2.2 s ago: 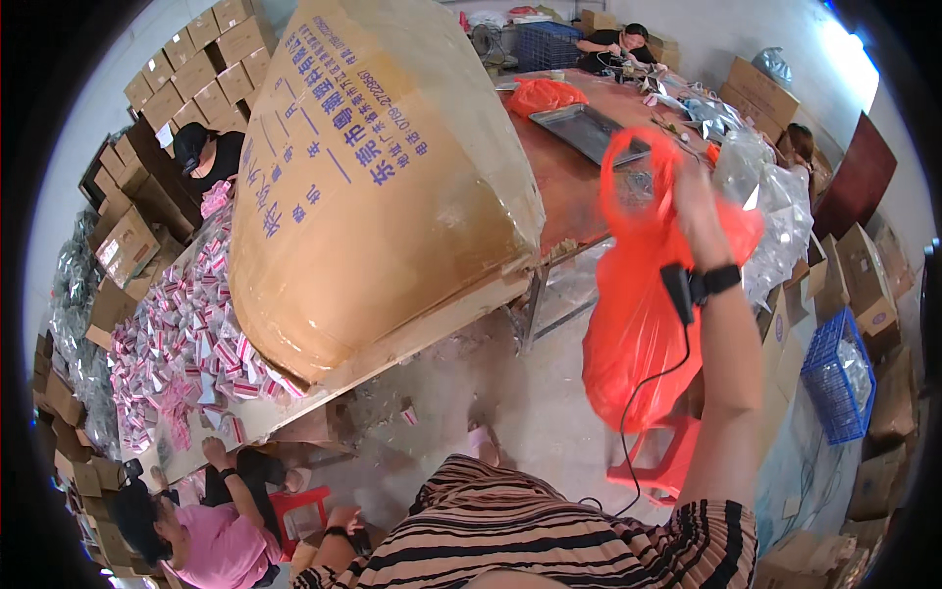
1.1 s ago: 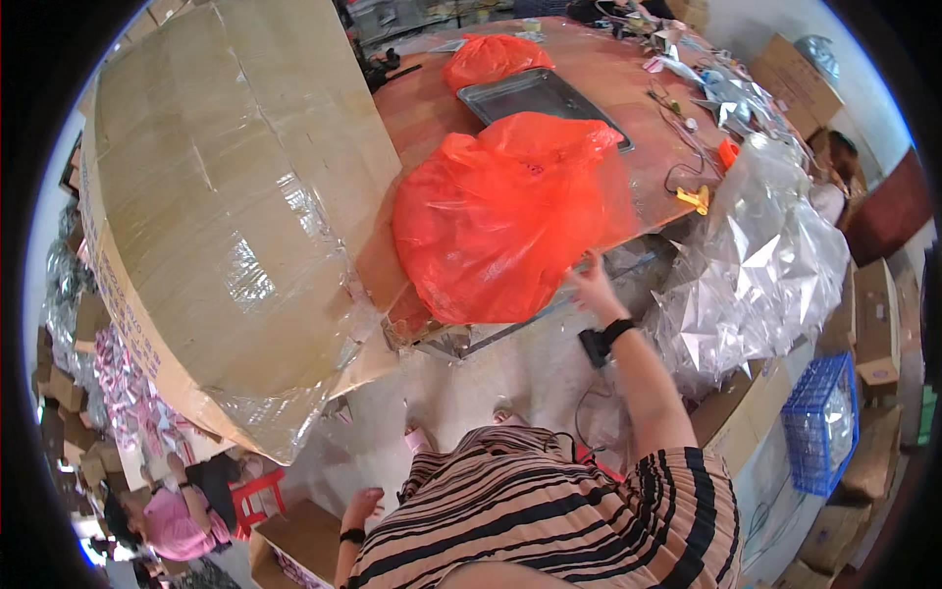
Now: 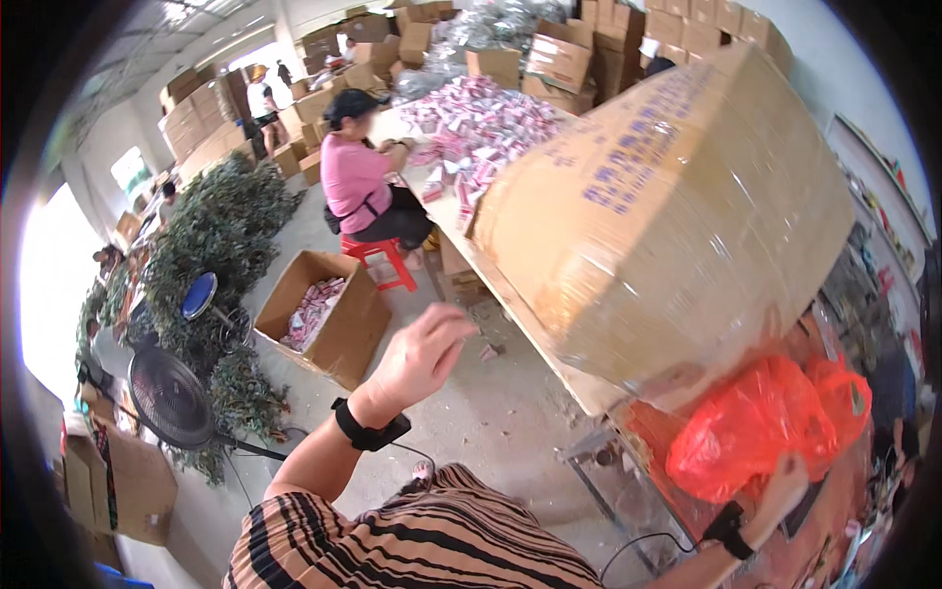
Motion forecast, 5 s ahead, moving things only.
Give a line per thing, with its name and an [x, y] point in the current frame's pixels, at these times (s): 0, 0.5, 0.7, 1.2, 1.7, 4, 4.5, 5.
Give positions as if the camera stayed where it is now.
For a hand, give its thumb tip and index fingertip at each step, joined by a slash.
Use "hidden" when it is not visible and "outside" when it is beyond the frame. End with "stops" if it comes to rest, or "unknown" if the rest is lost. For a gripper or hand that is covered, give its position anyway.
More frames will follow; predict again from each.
red plastic bag: [765, 424] [728, 414] stops
pink-framed eyeglasses: hidden hidden hidden [148, 328] [287, 288] [177, 371] [192, 362] [238, 346]
left hand: [460, 347]/[468, 335] [130, 382]/[124, 349] [120, 338]/[119, 320] [137, 284]/[141, 278] [259, 290]/[256, 287] [180, 373]/[187, 379] [196, 366]/[201, 371] [237, 356]/[242, 363]

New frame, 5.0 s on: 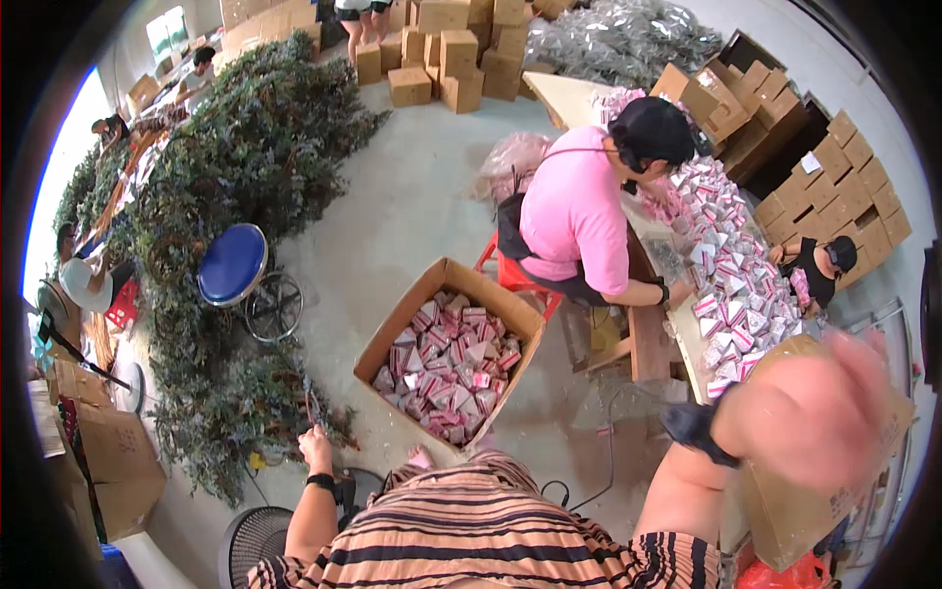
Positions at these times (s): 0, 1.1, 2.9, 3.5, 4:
pink-framed eyeglasses: [311, 405] [317, 416] [484, 352] [464, 356] [495, 349]
pink-striped cake slice ornament: [605, 424] [605, 424] [605, 424] [590, 434] [625, 390]
left hand: [316, 426]/[319, 432] [318, 434]/[316, 441] [478, 351]/[471, 352] [459, 361]/[452, 363] [486, 353]/[476, 358]
right hand: [812, 395]/[825, 348] [552, 469]/[557, 469] [589, 437]/[604, 433] [590, 435]/[592, 429] [627, 395]/[632, 383]

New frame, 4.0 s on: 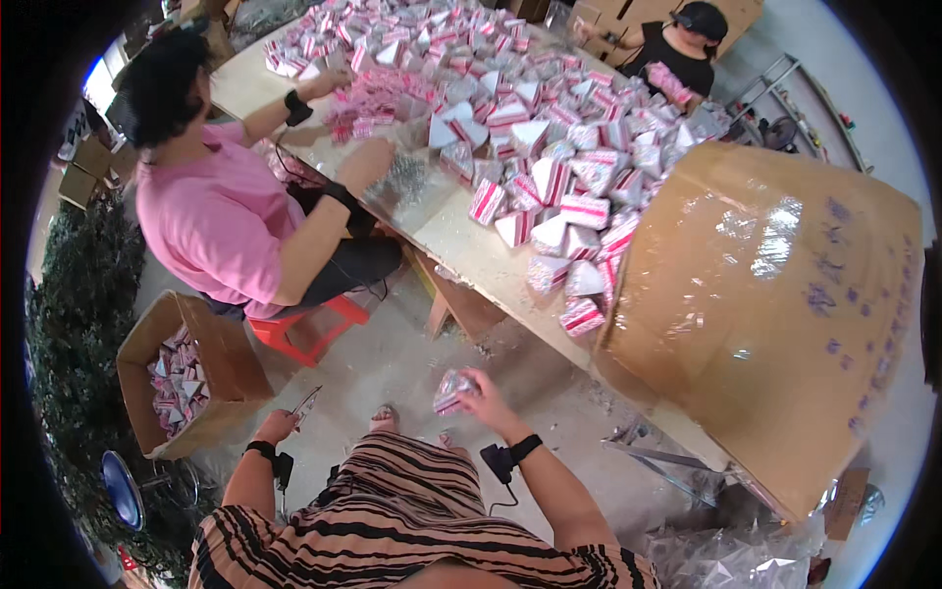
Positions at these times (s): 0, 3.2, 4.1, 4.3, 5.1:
pink-framed eyeglasses: [306, 403] [63, 291] [87, 158] [99, 136] [189, 31]
left hand: [296, 418]/[296, 426] [78, 311]/[80, 313] [91, 166]/[90, 165] [103, 150]/[104, 147] [189, 41]/[189, 39]

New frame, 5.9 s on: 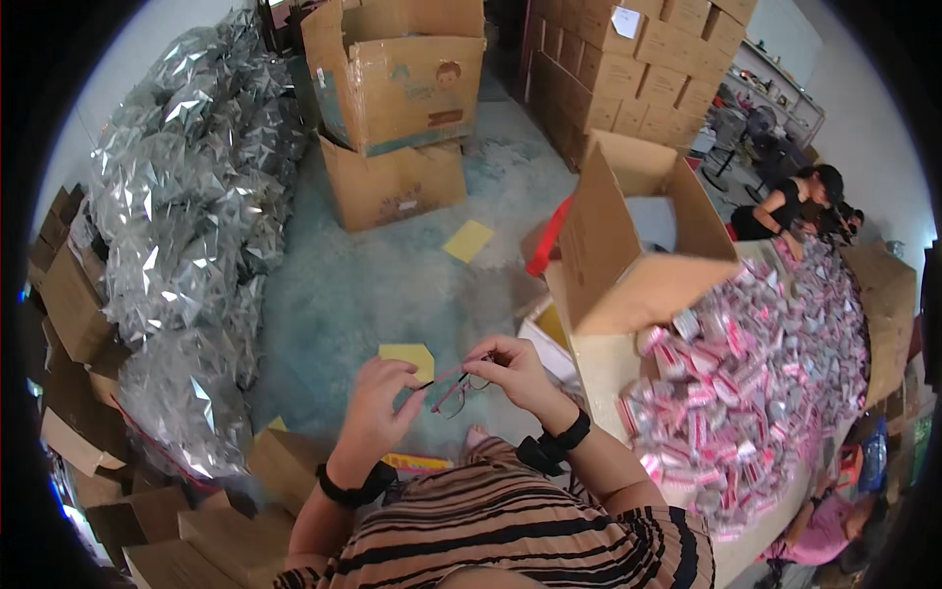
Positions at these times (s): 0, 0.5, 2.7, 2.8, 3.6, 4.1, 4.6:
pink-framed eyeglasses: [456, 387] [423, 404] [750, 198] stops
bunch of cake slice ornaments with pink tags: hidden hidden hidden hidden hidden [710, 289] [736, 265]
left hand: [417, 395]/[413, 388] [371, 223]/[395, 214] [531, 155]/[526, 157] [535, 157]/[531, 159] [645, 181]/[643, 181] [721, 237]/[712, 240] [744, 279]/[734, 283]
right hand: [470, 365]/[469, 359] [469, 131]/[469, 126] [539, 237]/[536, 245] [573, 212]/[574, 221] [707, 277]/[707, 300] [716, 289]/[709, 306] [732, 250]/[742, 261]

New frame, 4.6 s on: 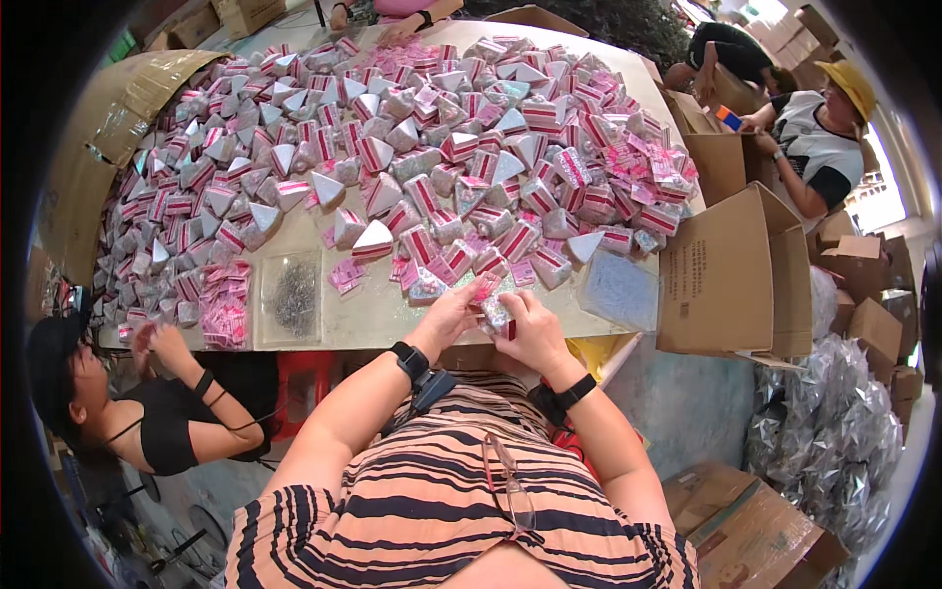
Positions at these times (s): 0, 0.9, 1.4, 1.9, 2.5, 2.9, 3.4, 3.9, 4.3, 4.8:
bunch of cake slice ornaments with pink tags: [493, 305] [474, 284] [463, 242] [449, 251] [491, 240] [475, 261] [498, 244] [500, 253] [490, 234] [497, 246]
left hand: [477, 278]/[492, 282] [463, 260]/[463, 260] [479, 264]/[483, 263] [467, 258]/[474, 248] [486, 216]/[492, 223] [474, 231]/[480, 229] [489, 209]/[503, 219] [507, 239]/[512, 232] [513, 233]/[504, 201] [516, 256]/[514, 213]
right hand: [496, 334]/[505, 297] [498, 305]/[480, 278] [476, 252]/[468, 242] [573, 252]/[577, 240] [511, 280]/[499, 252] [553, 239]/[564, 217] [521, 264]/[510, 229] [506, 215]/[496, 209] [508, 227]/[502, 204] [509, 232]/[514, 214]

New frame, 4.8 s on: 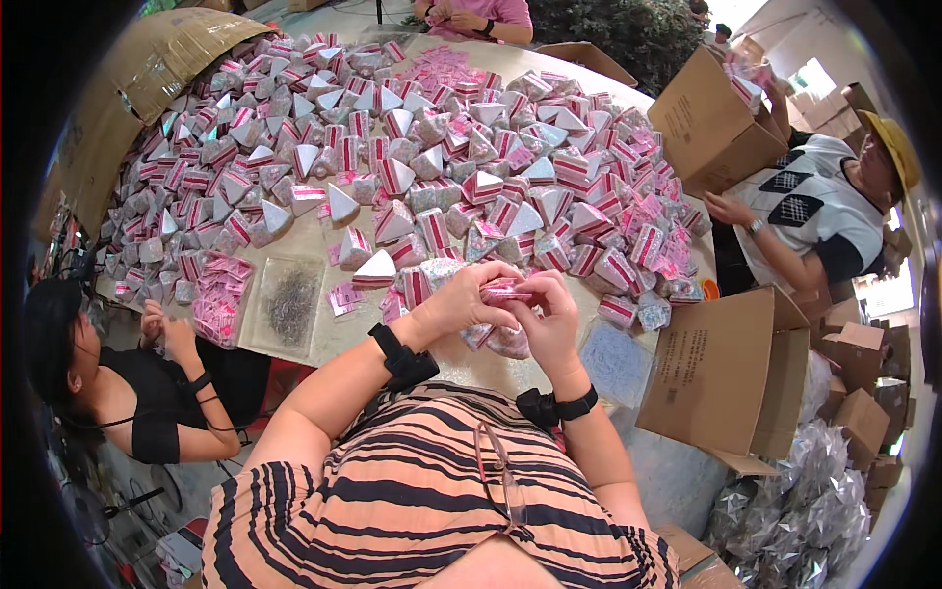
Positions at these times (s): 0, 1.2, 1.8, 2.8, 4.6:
bunch of cake slice ornaments with pink tags: [496, 312] [484, 323] [476, 320] [464, 316] [476, 311]
left hand: [513, 326]/[520, 280] [500, 292]/[504, 300] [492, 306]/[497, 286] [449, 256]/[476, 277] [499, 303]/[515, 300]
right hand: [511, 301]/[520, 284] [494, 362]/[482, 332] [505, 333]/[508, 316] [548, 291]/[553, 287] [481, 314]/[505, 265]

